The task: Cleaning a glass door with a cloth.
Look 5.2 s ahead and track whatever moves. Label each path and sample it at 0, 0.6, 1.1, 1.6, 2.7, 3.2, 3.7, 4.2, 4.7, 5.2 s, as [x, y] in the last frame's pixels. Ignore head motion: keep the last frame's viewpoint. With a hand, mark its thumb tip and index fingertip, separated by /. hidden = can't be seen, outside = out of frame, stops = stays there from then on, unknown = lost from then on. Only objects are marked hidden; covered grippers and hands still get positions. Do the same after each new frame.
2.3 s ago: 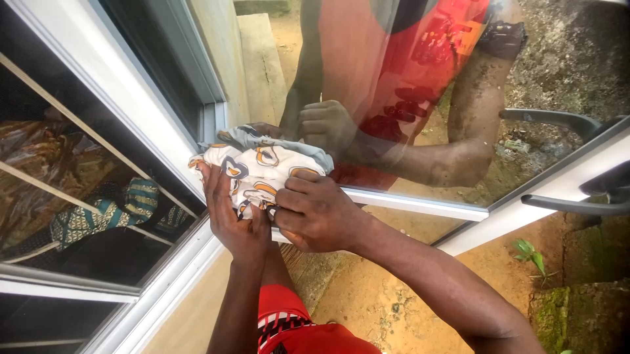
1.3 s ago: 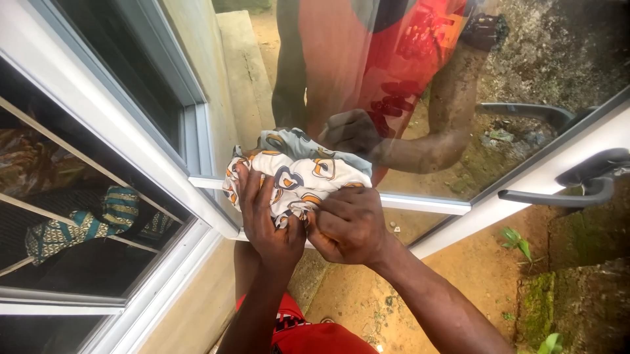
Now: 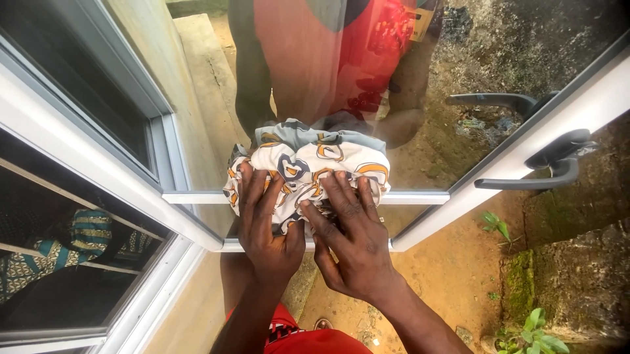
white cloth with orange and navy pattern: [307, 179] [332, 139] [370, 77] [409, 58] [381, 174] [379, 194] [396, 199] [422, 185] [447, 141] [455, 93]
white-framed glass door with dark handle: [330, 88] [328, 80] [331, 86] [329, 91] [341, 100] [341, 99] [345, 101] [357, 95] [367, 94] [375, 100]
left hand: [290, 210]/[277, 178] [316, 179]/[304, 141] [351, 136]/[339, 83] [393, 115]/[401, 58] [372, 210]/[374, 177] [361, 222]/[373, 197] [381, 236]/[387, 203] [391, 224]/[408, 196] [407, 181]/[429, 154] [406, 130]/[448, 107]
right hand: [320, 236]/[304, 204] [334, 200]/[325, 167] [355, 153]/[360, 111] [378, 142]/[417, 91] [368, 217]/[383, 194] [358, 241]/[381, 212] [380, 233]/[396, 212] [419, 218]/[422, 198] [435, 184]/[444, 157] [418, 158]/[471, 121]

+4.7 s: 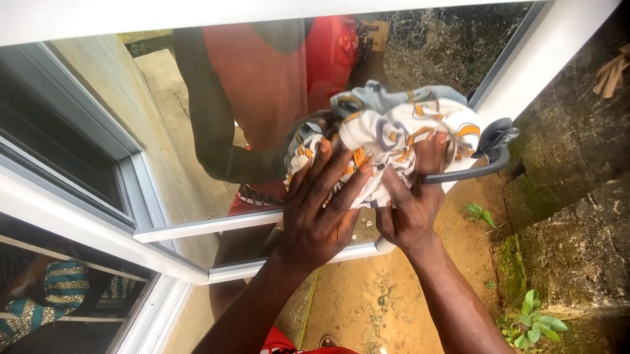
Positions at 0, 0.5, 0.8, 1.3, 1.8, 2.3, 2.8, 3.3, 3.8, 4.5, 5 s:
white cloth with orange and navy pattern: [382, 150] [374, 107] [363, 89] [332, 107] [286, 166] [279, 206] [281, 213] [282, 210] [295, 218] [298, 227] [290, 220]
white-framed glass door with dark handle: [300, 118] [307, 122] [304, 122] [277, 124] [248, 140] [240, 141] [236, 134] [230, 133] [232, 135] [175, 148] [201, 151]
left hand: [354, 194]/[363, 167] [340, 147]/[366, 122] [323, 139]/[342, 111] [295, 160]/[305, 129] [251, 217]/[250, 184] [253, 249]/[249, 220] [257, 254]/[254, 225] [262, 251]/[261, 221] [275, 257]/[272, 224] [278, 263]/[275, 229] [274, 262]/[268, 232]
right hand: [383, 192]/[381, 166] [358, 171]/[391, 132] [340, 159]/[374, 114] [307, 179]/[335, 131] [282, 225]/[279, 190] [288, 252]/[278, 224] [291, 253]/[283, 226] [290, 256]/[282, 225] [308, 270]/[299, 238] [307, 279]/[302, 243] [295, 265]/[294, 236]

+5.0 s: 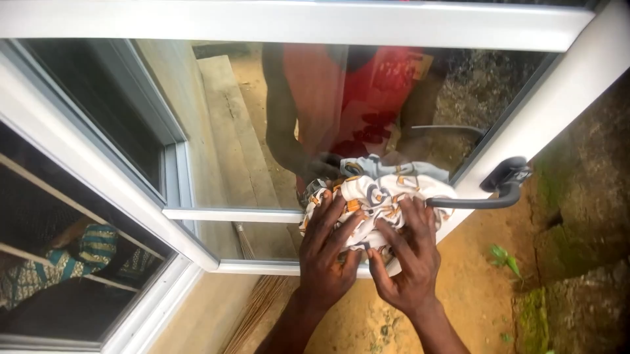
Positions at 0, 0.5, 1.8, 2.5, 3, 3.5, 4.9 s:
white cloth with orange and navy pattern: [376, 206] [387, 202] [396, 212] [396, 209] [398, 209] [395, 206] [393, 207]
white-framed glass door with dark handle: [310, 133] [325, 138] [328, 150] [327, 146] [330, 144] [327, 145] [333, 147]
left hand: [353, 243]/[358, 213] [360, 269]/[367, 238] [359, 275]/[371, 242] [360, 271]/[372, 239] stops
right hand: [372, 249]/[379, 222] [374, 234]/[390, 206] [385, 246]/[398, 220] stops

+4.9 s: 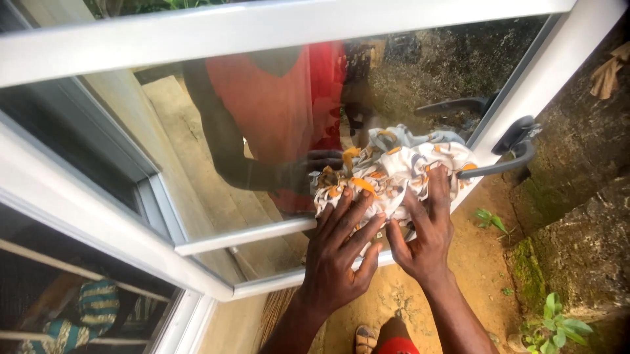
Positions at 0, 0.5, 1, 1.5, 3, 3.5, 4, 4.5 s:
white cloth with orange and navy pattern: [394, 179] [394, 179] [392, 179] [392, 180] [394, 156] [407, 153] [397, 148] [369, 118]
white-framed glass door with dark handle: [320, 133] [314, 138] [312, 135] [310, 136] [306, 130] [311, 130] [305, 129] [301, 138]
left hand: [377, 246]/[382, 215] [376, 243]/[379, 215] [376, 243]/[379, 214] [377, 245]/[379, 216] [366, 224]/[380, 196] [384, 215]/[387, 177] [364, 169]/[382, 144] [338, 160]/[338, 125]
right hand: [390, 216]/[401, 187] [391, 220]/[401, 190] [391, 220]/[399, 189] [392, 221]/[400, 191] [392, 200]/[399, 165] [392, 238]/[407, 195] [388, 242]/[398, 205] [338, 192]/[333, 152]

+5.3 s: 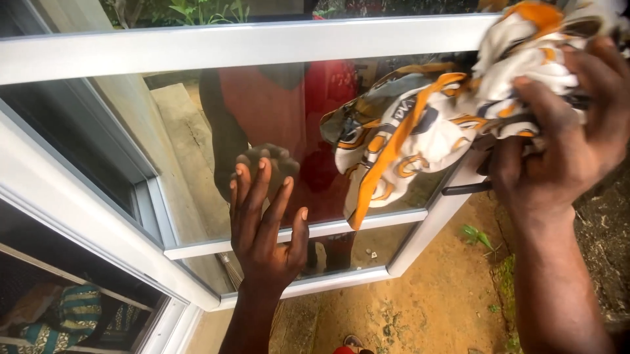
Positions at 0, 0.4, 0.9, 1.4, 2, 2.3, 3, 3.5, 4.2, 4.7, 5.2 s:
white cloth with orange and navy pattern: [472, 108] [484, 84] [385, 97] [301, 124] [260, 209] [247, 239] [287, 226] [317, 219] [305, 213] [259, 208] [242, 207]
white-framed glass door with dark handle: [300, 148] [301, 148] [297, 150] [283, 157] [295, 151] [300, 152] [302, 140] [301, 138] [299, 148] [293, 143] [288, 145]
left hand: [297, 210]/[289, 182] [296, 221]/[287, 194] [313, 231]/[310, 208] [307, 248]/[302, 223] [290, 271]/[284, 260] [257, 278]/[243, 269] [296, 269]/[255, 238] [303, 234]/[289, 221] [292, 244]/[272, 227] [277, 253]/[222, 217] [219, 238]/[197, 220]
right hand: [529, 108]/[523, 83] [557, 100]/[583, 32] [465, 94]/[460, 34] [281, 180]/[268, 118] [254, 261]/[225, 241] [263, 279]/[231, 260] [310, 270]/[285, 259] [322, 259]/[311, 254] [314, 242]/[316, 214] [269, 250]/[256, 217] [248, 245]/[211, 227]

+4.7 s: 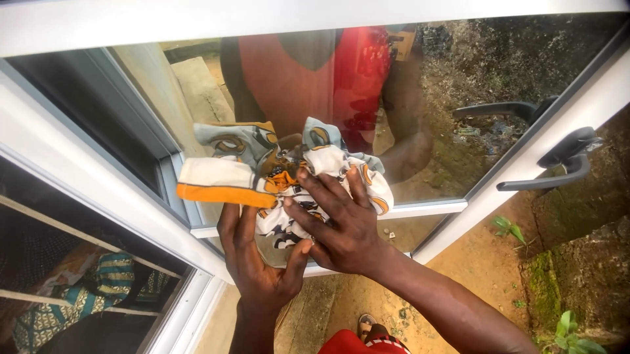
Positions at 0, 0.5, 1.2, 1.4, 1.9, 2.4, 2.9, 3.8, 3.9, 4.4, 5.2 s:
white cloth with orange and navy pattern: [290, 192] [273, 190] [192, 164] [183, 153] [176, 144] [222, 150] [231, 171] [248, 222] [257, 223] [300, 219] [288, 222]
white-framed glass door with dark handle: [330, 123] [324, 125] [310, 129] [313, 138] [318, 137] [305, 132] [329, 136] [332, 129] [334, 128] stops
left hand: [308, 241]/[253, 200] [250, 220]/[227, 201] [187, 229]/[142, 188] [168, 226]/[121, 179] [150, 207]/[118, 164] [192, 196]/[173, 156] [225, 206]/[173, 190] [264, 249]/[224, 217] [271, 247]/[234, 218] [305, 244]/[278, 220] [292, 248]/[261, 222]
right hand: [299, 236]/[287, 201] [279, 229]/[242, 209] [184, 221]/[146, 188] [164, 222]/[119, 181] [150, 214]/[112, 190] [227, 203]/[204, 172] [263, 198]/[255, 163] [281, 242]/[253, 228] [291, 242]/[263, 230] [327, 248]/[306, 226] [309, 244]/[291, 228]

